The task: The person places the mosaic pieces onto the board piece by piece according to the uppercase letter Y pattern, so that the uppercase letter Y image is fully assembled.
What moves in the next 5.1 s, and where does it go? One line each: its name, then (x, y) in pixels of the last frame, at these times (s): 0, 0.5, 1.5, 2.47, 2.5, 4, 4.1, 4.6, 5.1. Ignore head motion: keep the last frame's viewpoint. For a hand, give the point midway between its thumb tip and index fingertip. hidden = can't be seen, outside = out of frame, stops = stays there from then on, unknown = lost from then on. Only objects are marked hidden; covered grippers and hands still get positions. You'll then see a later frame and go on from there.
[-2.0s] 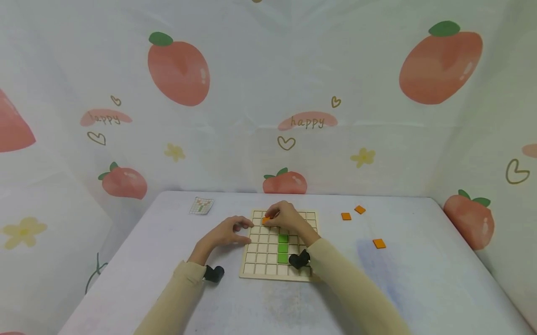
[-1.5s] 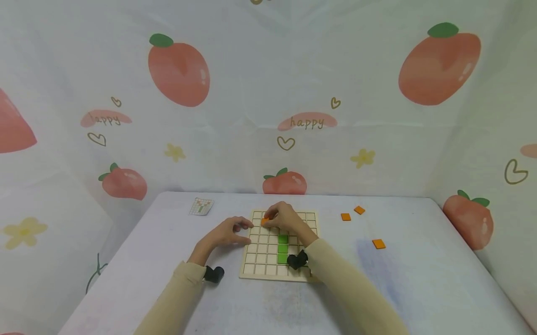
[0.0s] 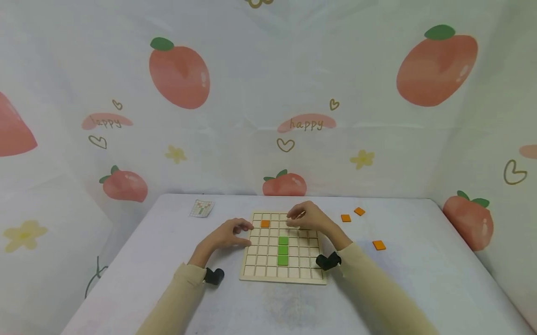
orange square mosaic tile: (378, 245) (378, 245) (378, 245) (378, 245) (378, 245) (355, 232) (351, 232) (333, 229) (311, 226)
right hand: (285, 222) (313, 226) (361, 233) (377, 248) (377, 248) (353, 237) (351, 235) (332, 232) (309, 230)

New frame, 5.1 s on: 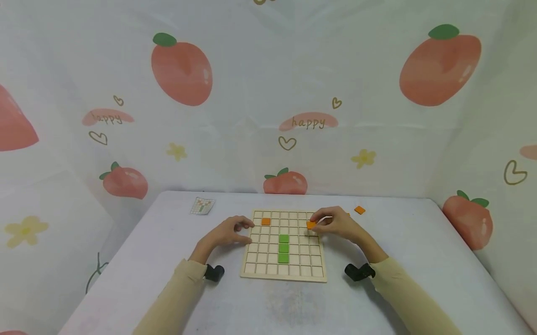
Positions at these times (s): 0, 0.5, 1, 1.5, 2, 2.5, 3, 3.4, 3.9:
orange square mosaic tile: (311, 224) (293, 226) (282, 225) (277, 228) stops
right hand: (310, 228) (291, 229) (279, 229) (274, 231) (272, 231) (271, 232) (271, 232) (276, 230) (303, 227)

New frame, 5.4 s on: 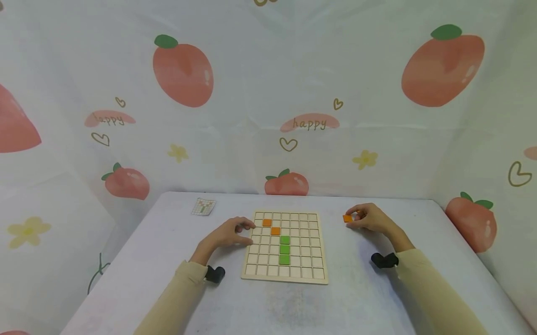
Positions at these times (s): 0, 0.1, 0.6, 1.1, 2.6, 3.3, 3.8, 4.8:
orange square mosaic tile: (347, 219) (348, 219) (347, 219) (342, 217) (298, 223) (294, 230) stops
right hand: (347, 222) (347, 222) (347, 222) (341, 221) (295, 226) (291, 232) stops

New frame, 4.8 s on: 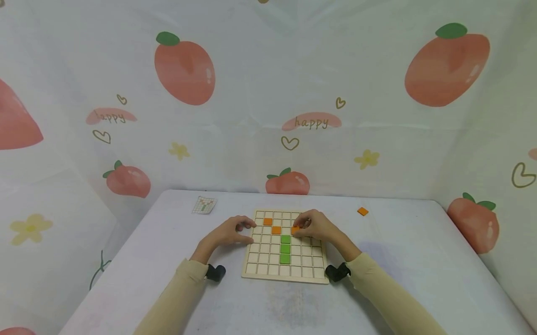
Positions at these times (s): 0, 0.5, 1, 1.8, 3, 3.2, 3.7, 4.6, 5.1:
right hand: (291, 234) (291, 233) (292, 233) (326, 227) (360, 215) (361, 211) stops

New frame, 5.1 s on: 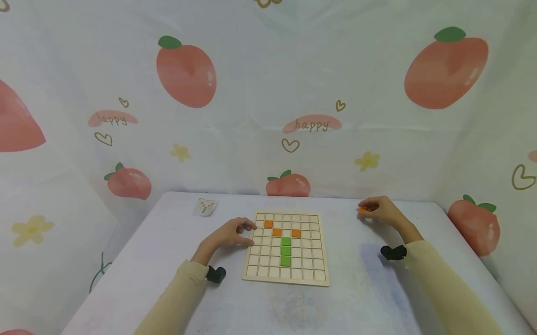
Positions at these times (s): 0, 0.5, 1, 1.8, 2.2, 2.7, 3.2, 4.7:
orange square mosaic tile: (362, 210) (359, 213) (352, 214) (332, 225) (324, 229) (314, 229) (308, 224) (305, 225)
right hand: (358, 212) (356, 214) (348, 217) (329, 228) (321, 232) (311, 233) (304, 228) (301, 227)

